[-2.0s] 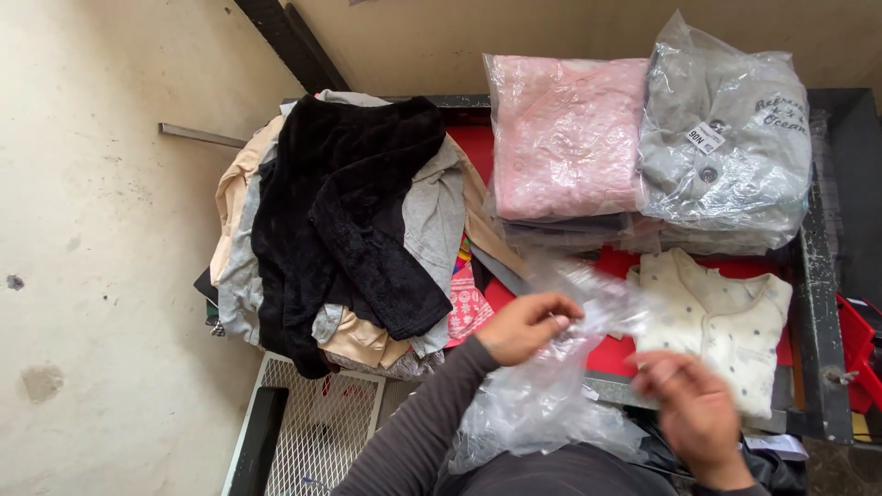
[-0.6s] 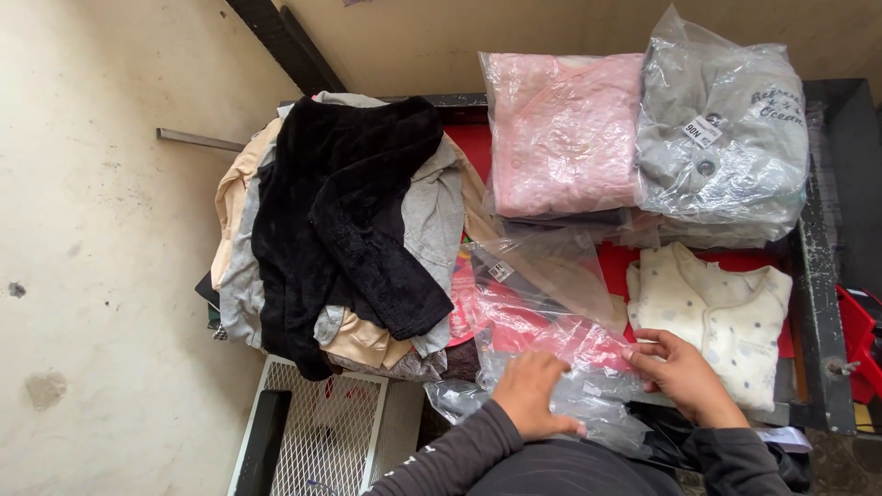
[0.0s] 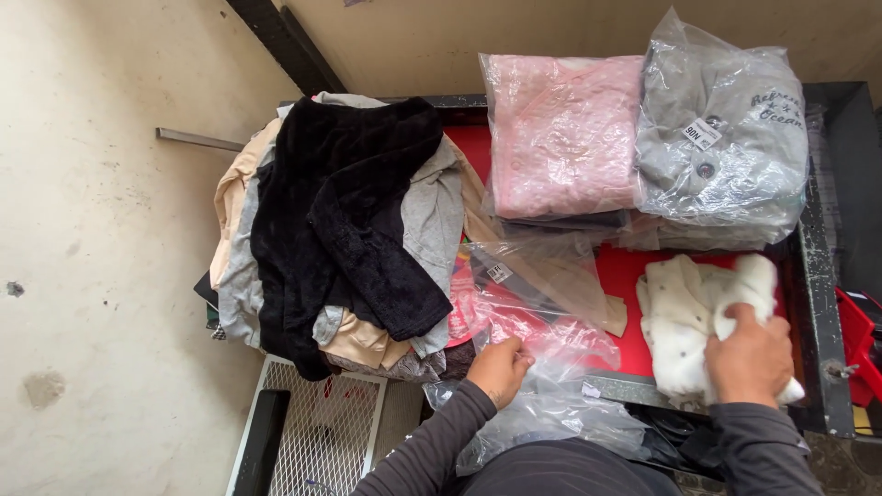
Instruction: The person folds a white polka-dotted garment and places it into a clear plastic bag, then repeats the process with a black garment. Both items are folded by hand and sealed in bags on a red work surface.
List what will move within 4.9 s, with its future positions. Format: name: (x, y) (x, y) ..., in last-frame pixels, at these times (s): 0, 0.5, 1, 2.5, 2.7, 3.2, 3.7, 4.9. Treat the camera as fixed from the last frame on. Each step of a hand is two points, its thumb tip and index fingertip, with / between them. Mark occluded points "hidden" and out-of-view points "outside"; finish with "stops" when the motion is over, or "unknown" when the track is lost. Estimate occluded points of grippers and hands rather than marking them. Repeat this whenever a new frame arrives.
white polka-dotted garment: (714, 328) (691, 325) (634, 370) (590, 347) (602, 323) (605, 333) (598, 318) (594, 309)
clear plastic bag: (543, 311) (569, 322) (540, 321) (552, 316) (566, 309) (585, 320) (592, 307) (590, 305)
left hand: (529, 358)/(520, 363) (547, 368)/(556, 336) (566, 331)/(568, 344) (568, 355)/(570, 350) (604, 404)/(595, 374) (551, 353)/(540, 354) (540, 351)/(527, 347) (537, 371)/(547, 355)
right hand: (717, 337)/(729, 315) (649, 336)/(687, 297) (660, 409)/(666, 371) (575, 365)/(593, 352) (599, 378)/(630, 366) (604, 334)/(661, 302) (584, 366)/(624, 312) (561, 348)/(563, 329)

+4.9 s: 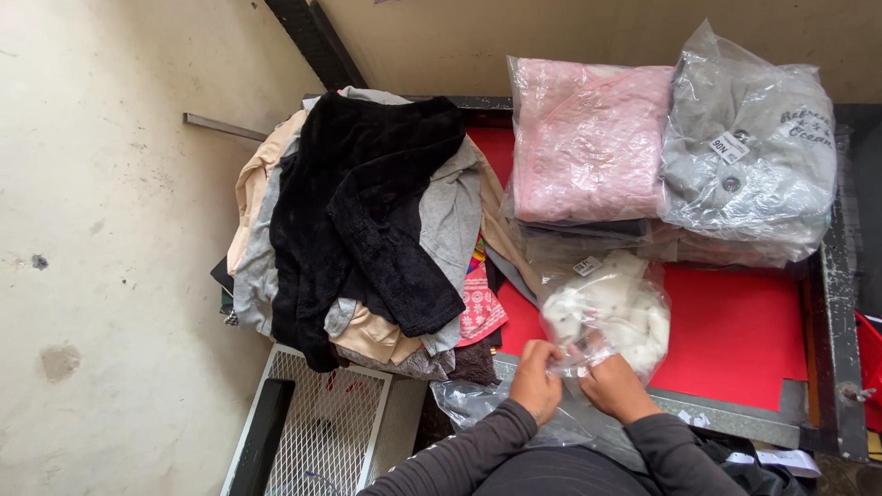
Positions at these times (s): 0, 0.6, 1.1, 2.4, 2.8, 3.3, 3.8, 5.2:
clear plastic bag: (604, 314) (611, 326) (607, 323) (596, 328) (593, 333) (600, 331) (613, 315) (598, 327)
left hand: (548, 376)/(559, 361) (574, 393)/(555, 357) (545, 394)/(560, 360) (555, 391)/(550, 391) (511, 440)/(528, 417) (566, 405)/(571, 380) (550, 338)/(545, 336) (525, 373)/(516, 359)
right hand: (572, 355)/(575, 337) (581, 380)/(570, 335) (562, 320)/(600, 302) (625, 403)/(657, 388) (666, 443)/(641, 423) (634, 361)/(641, 339) (576, 376)/(566, 353) (685, 418)/(690, 420)

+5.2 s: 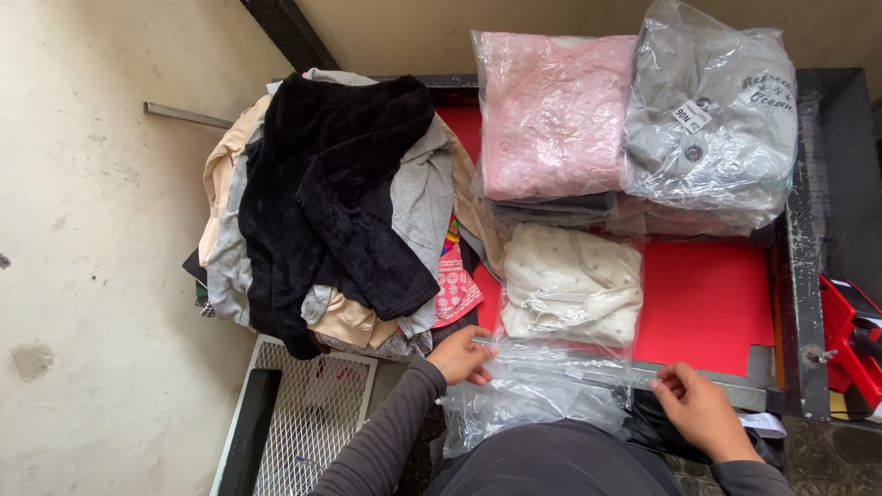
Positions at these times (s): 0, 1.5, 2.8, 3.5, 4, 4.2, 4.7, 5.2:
white polka-dotted garment: (572, 287) (573, 312) (576, 302) (576, 302) (589, 316) (591, 290) (563, 300) (539, 169)
clear plastic bag: (571, 300) (573, 312) (576, 302) (576, 302) (589, 316) (591, 290) (563, 300) (539, 169)
left hand: (497, 348)/(491, 336) (486, 309)/(501, 321) (579, 331)/(576, 279) (568, 309)/(569, 276) (565, 314)/(552, 262) (532, 291)/(510, 282) (549, 331)/(523, 305) (501, 235)/(462, 169)
right hand: (654, 385)/(660, 386) (662, 326)/(643, 346) (590, 300)/(591, 270) (585, 296)/(585, 272) (604, 316)/(623, 305) (601, 361)/(627, 339) (593, 329)/(632, 316) (573, 239)/(617, 197)

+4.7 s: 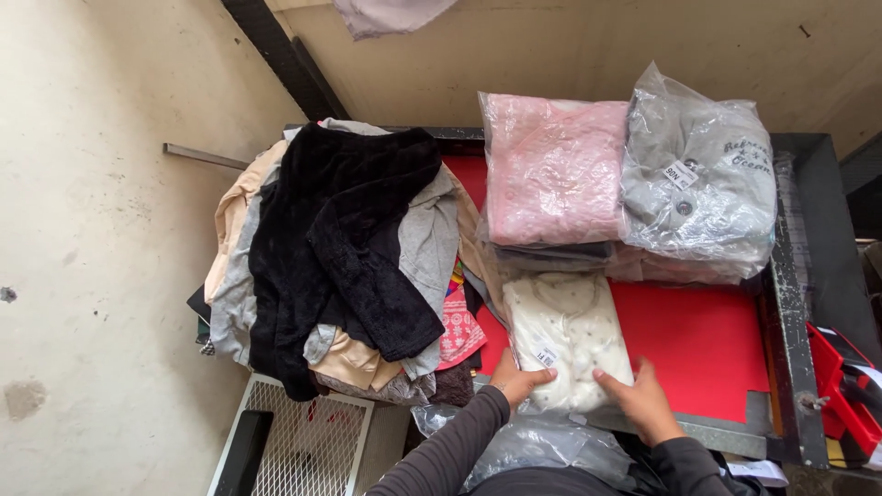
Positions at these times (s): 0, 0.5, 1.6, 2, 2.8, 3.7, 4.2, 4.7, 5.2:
white polka-dotted garment: (566, 342) (546, 218) (575, 164) stops
clear plastic bag: (566, 342) (546, 218) (575, 164) stops
black fleece pants: (339, 245) (339, 245) (441, 322) (520, 386) (548, 394) (557, 332) (575, 351) (551, 342) (549, 350)
left hand: (554, 372)/(528, 346) (513, 279)/(475, 216) (534, 409)/(547, 387) (509, 365)/(496, 327) (433, 321)/(438, 312) (415, 308)/(374, 309) (451, 301)/(441, 294) (394, 285)/(376, 282) (415, 311)/(416, 277)
right hand: (597, 371)/(633, 359) (579, 284)/(619, 245) (532, 363)/(497, 341) (588, 430)/(547, 408) (674, 425)/(658, 415) (640, 356)/(654, 358) (468, 384)/(490, 392) (576, 407)/(566, 403) (674, 356)/(705, 345)

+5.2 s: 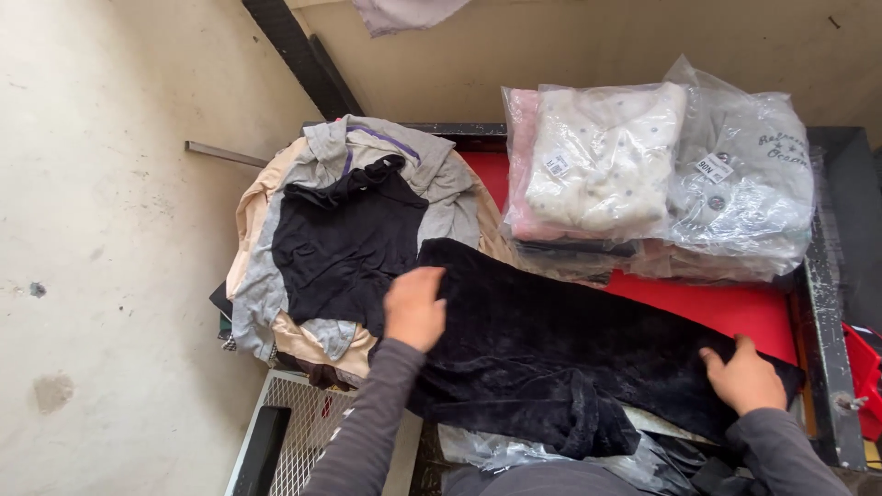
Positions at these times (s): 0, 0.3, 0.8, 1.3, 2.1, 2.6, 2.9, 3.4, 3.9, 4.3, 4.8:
black fleece pants: (572, 344) (559, 334) (565, 339) (566, 342) (576, 345) (597, 311) (593, 311) (593, 311) (623, 346) (577, 346) (578, 352)
left hand: (440, 304)/(440, 269) (500, 301)/(486, 271) (470, 323)/(454, 291) (483, 375)/(471, 348) (404, 387)/(419, 360) (446, 232)/(412, 207) (453, 324)/(407, 270) (447, 270)/(436, 245) (460, 302)/(454, 298) (465, 318)/(448, 306) (464, 319)/(450, 306)
right hand: (705, 351)/(738, 340) (719, 307)/(738, 289) (651, 397)/(650, 395) (630, 460)/(658, 440) (702, 442)/(681, 407) (743, 311)/(768, 286) (706, 332)/(756, 351) (719, 334)/(756, 338) (802, 355)/(839, 330) (592, 382)/(599, 345) (597, 360)/(600, 358)

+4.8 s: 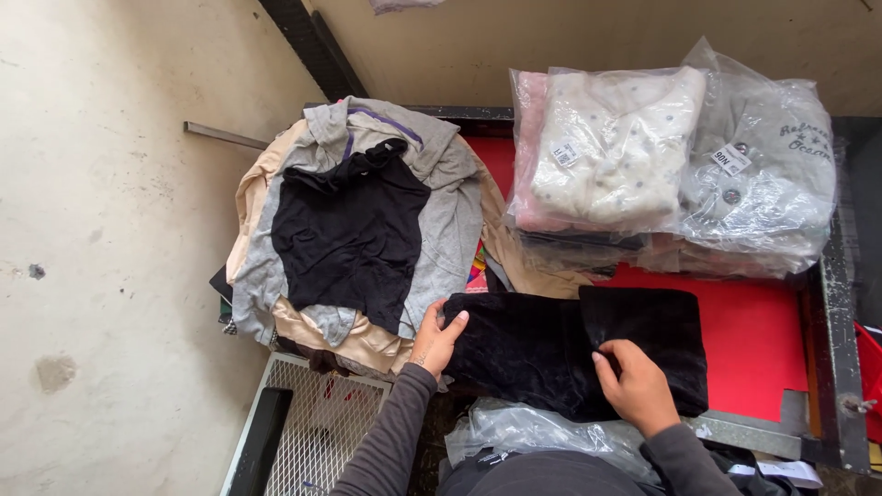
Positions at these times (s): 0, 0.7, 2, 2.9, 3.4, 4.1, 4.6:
black fleece pants: (579, 351) (596, 339) (719, 351) stops
clear plastic bag: hidden hidden (558, 386) (534, 389) (568, 330) (569, 313) (563, 323)
left hand: (463, 313)/(449, 299) (535, 325)/(526, 285) (539, 363)/(534, 365) (525, 384)/(483, 386) (497, 351)/(479, 343) (519, 339)/(509, 332) (549, 410)/(540, 356)
right hand: (597, 359)/(601, 357) (540, 373)/(545, 333) (565, 381)/(567, 341) (552, 391)/(550, 369) (652, 321)/(647, 308) (589, 358)/(594, 338) (586, 416)/(593, 378)

